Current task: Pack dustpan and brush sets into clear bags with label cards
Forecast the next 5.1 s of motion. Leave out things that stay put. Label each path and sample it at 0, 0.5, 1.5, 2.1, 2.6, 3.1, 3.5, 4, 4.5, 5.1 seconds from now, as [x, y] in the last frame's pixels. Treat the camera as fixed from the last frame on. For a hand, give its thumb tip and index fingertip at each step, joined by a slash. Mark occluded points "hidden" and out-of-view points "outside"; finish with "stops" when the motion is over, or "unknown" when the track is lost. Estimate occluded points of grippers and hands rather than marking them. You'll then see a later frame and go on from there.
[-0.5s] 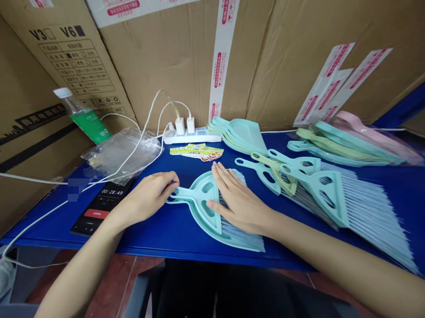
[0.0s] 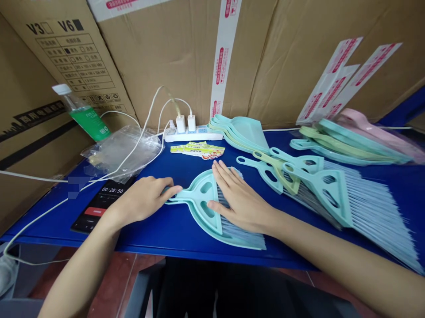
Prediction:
left hand: [180, 187]/[171, 196] [188, 185]/[181, 198] [190, 191]/[181, 200] [190, 190]/[182, 200] [189, 186]/[184, 197] [190, 186]/[185, 197] [191, 189]/[187, 199] [192, 190]/[189, 201] [191, 190]/[186, 201] [187, 191]/[180, 203]
right hand: [201, 203]/[206, 167] [205, 202]/[204, 167] [210, 236]/[194, 181] [212, 231]/[201, 177] [223, 218]/[214, 177] unknown

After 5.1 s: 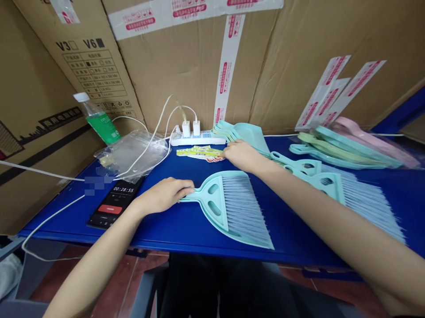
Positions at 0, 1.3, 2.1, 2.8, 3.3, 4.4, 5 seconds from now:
yellow printed label card: [214, 155] [246, 194] [246, 206] stops
right hand: [228, 154]/[225, 160] [241, 205]/[224, 185] [242, 220]/[227, 185] [244, 234]/[228, 182] [243, 232]/[227, 181] [243, 226]/[228, 181] [243, 212]/[229, 189]

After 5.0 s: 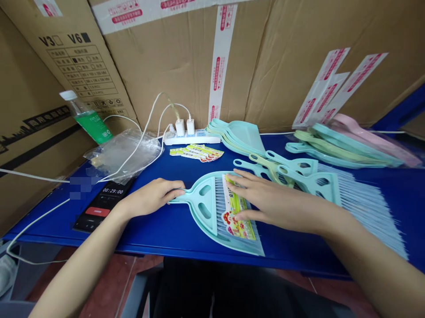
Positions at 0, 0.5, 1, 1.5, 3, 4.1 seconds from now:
mint green dustpan and brush set: [217, 208] [217, 209] [217, 209] [216, 210] [215, 187] [222, 171]
yellow printed label card: [238, 208] [239, 208] [239, 208] [238, 209] [233, 185] [243, 171]
left hand: [187, 191]/[181, 202] [186, 192]/[182, 202] [186, 192]/[181, 202] [186, 191]/[179, 202] [185, 178]/[177, 190] [154, 171]/[157, 172]
right hand: [233, 216]/[221, 190] [232, 213]/[221, 188] [231, 205]/[223, 192] [235, 191]/[227, 175] [230, 179]/[234, 147] [238, 166]/[231, 149]

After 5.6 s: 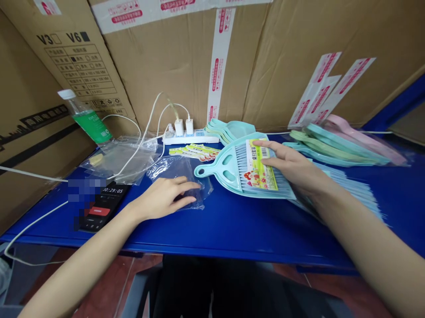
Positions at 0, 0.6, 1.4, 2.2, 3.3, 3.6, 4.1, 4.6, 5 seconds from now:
mint green dustpan and brush set: [240, 169] [227, 178] [225, 180] [212, 188] [202, 188] stops
yellow printed label card: [260, 165] [249, 175] [242, 177] [233, 188] [224, 189] stops
clear plastic bag: [179, 179] [163, 199] [187, 185] [191, 195] [200, 193] stops
left hand: [194, 197]/[199, 190] [189, 182]/[180, 197] [193, 194]/[206, 191] [167, 179]/[168, 182] [155, 175]/[156, 175] stops
right hand: [255, 160]/[245, 145] [242, 169]/[229, 154] [237, 171]/[226, 156] [227, 182]/[218, 167] [221, 190]/[214, 174] [218, 191]/[213, 171] [220, 189]/[211, 171] stops

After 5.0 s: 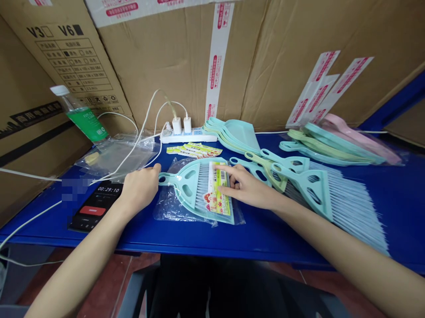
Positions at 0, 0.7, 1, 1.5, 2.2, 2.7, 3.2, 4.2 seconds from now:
mint green dustpan and brush set: [199, 188] [185, 187] [186, 188] [188, 190] [186, 190] [184, 191] [184, 192] [206, 175]
yellow printed label card: [218, 189] [205, 188] [205, 189] [209, 192] [207, 192] [205, 193] [205, 194] [210, 185]
clear plastic bag: [198, 193] [198, 194] [198, 194] [200, 196] [199, 196] [196, 197] [197, 196] [210, 186]
left hand: [154, 174]/[155, 176] [138, 174]/[143, 175] [144, 172]/[148, 172] [153, 177]/[163, 178] [146, 176]/[161, 179] [146, 176]/[158, 178] [195, 215]/[200, 204] [176, 189]/[184, 198]
right hand: [215, 189]/[208, 167] [219, 183]/[215, 166] [222, 183]/[215, 168] [230, 172]/[224, 166] [232, 174]/[222, 167] [232, 174]/[223, 165] [230, 173]/[216, 166] [246, 181]/[228, 166]

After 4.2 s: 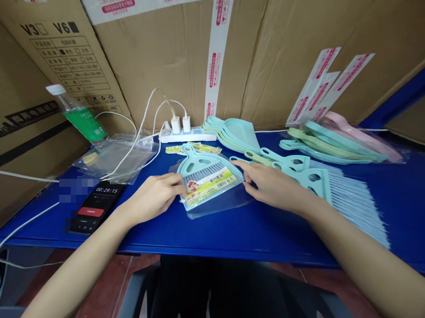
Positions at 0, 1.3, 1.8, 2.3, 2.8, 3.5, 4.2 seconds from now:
left hand: [175, 189]/[184, 198] [187, 198]/[183, 169] [182, 191]/[185, 170] [180, 191]/[181, 170] [179, 188]/[179, 173] [177, 188]/[174, 191] [176, 188]/[173, 195]
right hand: [246, 180]/[227, 165] [233, 186]/[219, 161] [233, 187]/[220, 164] [233, 188]/[222, 165] [232, 186]/[219, 164] stops

